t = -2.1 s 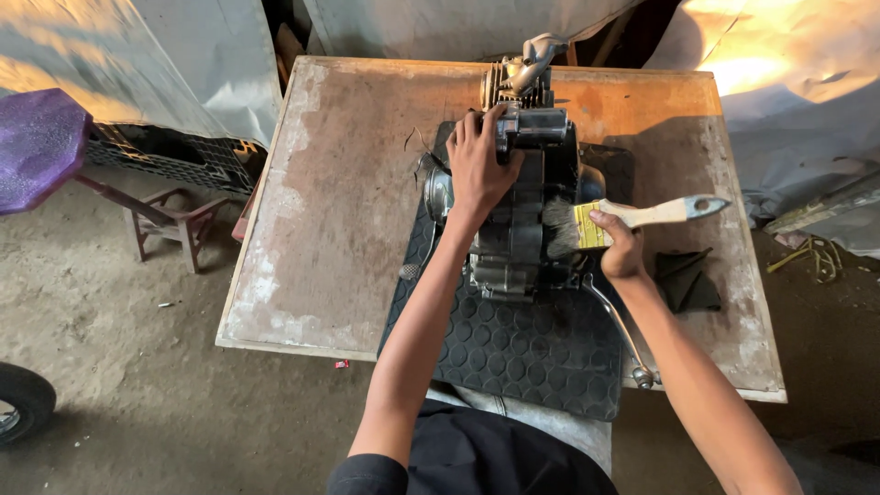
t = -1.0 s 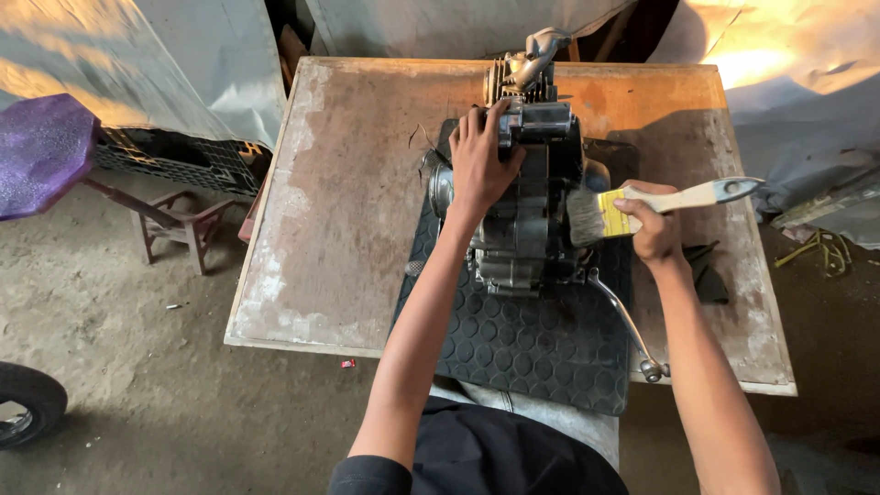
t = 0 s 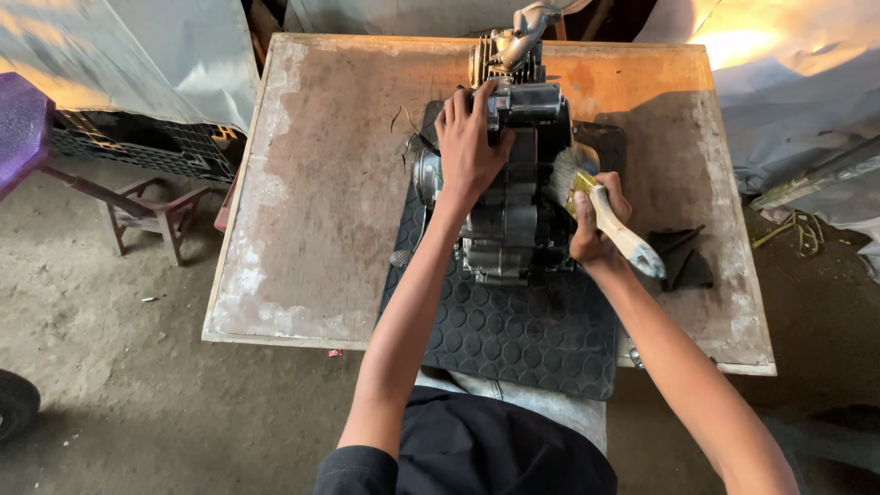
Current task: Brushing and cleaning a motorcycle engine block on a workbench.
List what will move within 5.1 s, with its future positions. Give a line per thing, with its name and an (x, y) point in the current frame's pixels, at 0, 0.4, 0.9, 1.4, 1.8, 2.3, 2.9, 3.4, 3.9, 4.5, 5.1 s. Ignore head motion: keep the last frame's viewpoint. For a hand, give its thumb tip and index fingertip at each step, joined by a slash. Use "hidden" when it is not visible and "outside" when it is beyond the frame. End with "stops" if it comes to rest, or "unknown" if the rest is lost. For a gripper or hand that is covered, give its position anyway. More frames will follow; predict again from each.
paintbrush with wooden handle: (602, 210) (607, 201) (631, 194) (593, 217) (620, 199) (637, 190) (622, 209) (618, 203) (635, 191) (639, 184) (637, 185)
right hand: (584, 196)/(584, 192) (584, 191)/(585, 187) (599, 190)/(596, 200) (569, 195)/(574, 197) (591, 176)/(598, 173) (591, 195)/(601, 194) (594, 195)/(594, 215) (595, 185)/(589, 194) (606, 192)/(602, 185) (611, 178)/(605, 188) (600, 183)/(606, 172)

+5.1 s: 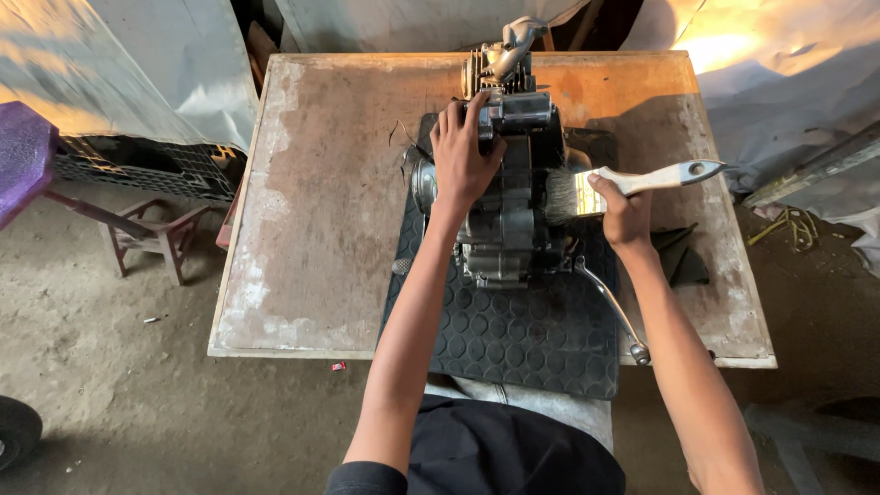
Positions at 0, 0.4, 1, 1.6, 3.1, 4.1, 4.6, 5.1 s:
paintbrush with wooden handle: (627, 184) (628, 185) (623, 191) (623, 188) (617, 178) (597, 196) (639, 182) (624, 191)
right hand: (590, 184)/(596, 173) (585, 186)/(597, 170) (579, 204)/(586, 203) (585, 202)/(584, 190) (580, 182)/(589, 162) (567, 204)/(567, 201) (613, 158)/(612, 172) (581, 197)/(587, 206)

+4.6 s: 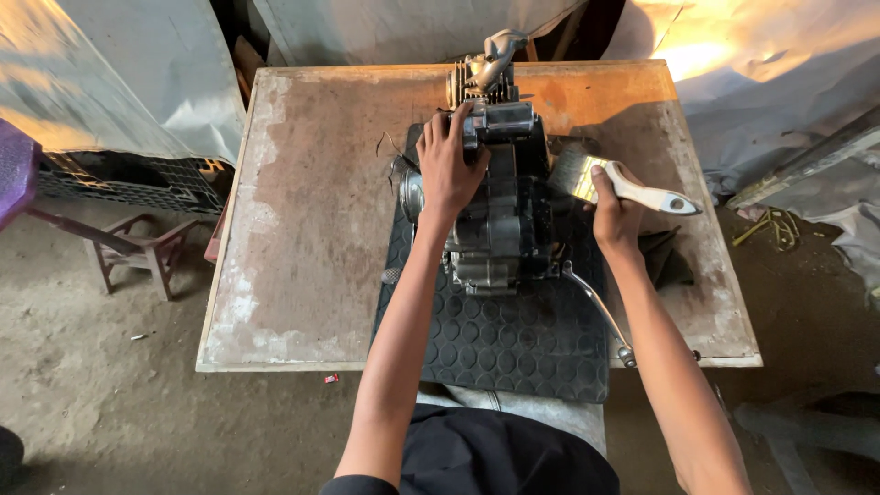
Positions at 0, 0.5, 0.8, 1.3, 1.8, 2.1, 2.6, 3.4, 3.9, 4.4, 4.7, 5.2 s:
paintbrush with wooden handle: (619, 187) (605, 196) (589, 194) (607, 190) (604, 195) (592, 203) (599, 201) (584, 208) (590, 200) (599, 190) (600, 189) (580, 198)
left hand: (483, 152)/(467, 103) (483, 153)/(467, 104) (484, 152)/(467, 103) (485, 152)/(470, 104) (481, 150)/(465, 104) (481, 150)/(467, 104) (482, 149)/(463, 105) (482, 152)/(451, 120) stops
right hand: (593, 164)/(593, 177) (564, 202)/(570, 210) (548, 202)/(550, 203) (574, 183)/(571, 179) (571, 192)/(563, 185) (554, 199)/(549, 192) (570, 193)/(564, 186) (548, 212)/(539, 204) (552, 203)/(545, 195) (564, 194)/(556, 184) (567, 190)/(561, 175) (559, 178)/(554, 165)

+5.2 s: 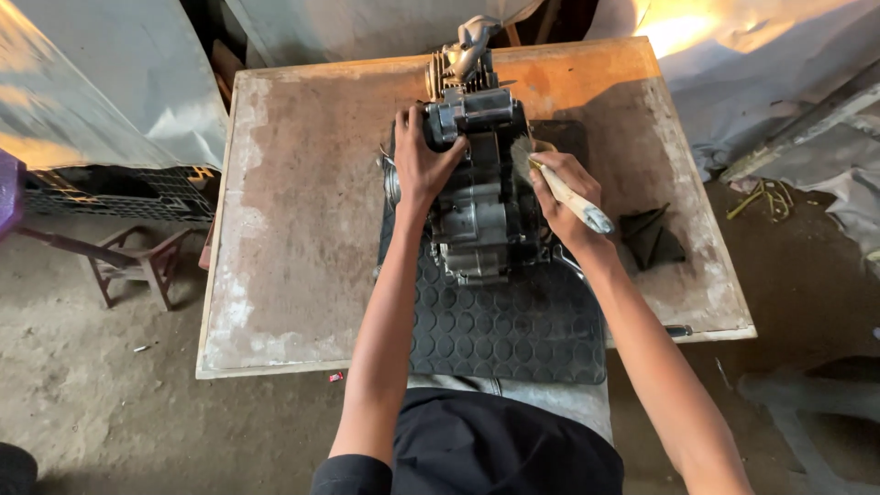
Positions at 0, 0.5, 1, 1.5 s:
paintbrush with wooden handle: (557, 186) (575, 187) (586, 182) (600, 181)
right hand: (535, 166)/(529, 154) (545, 169)/(546, 156) (552, 174)/(545, 173) (568, 172)/(559, 169)

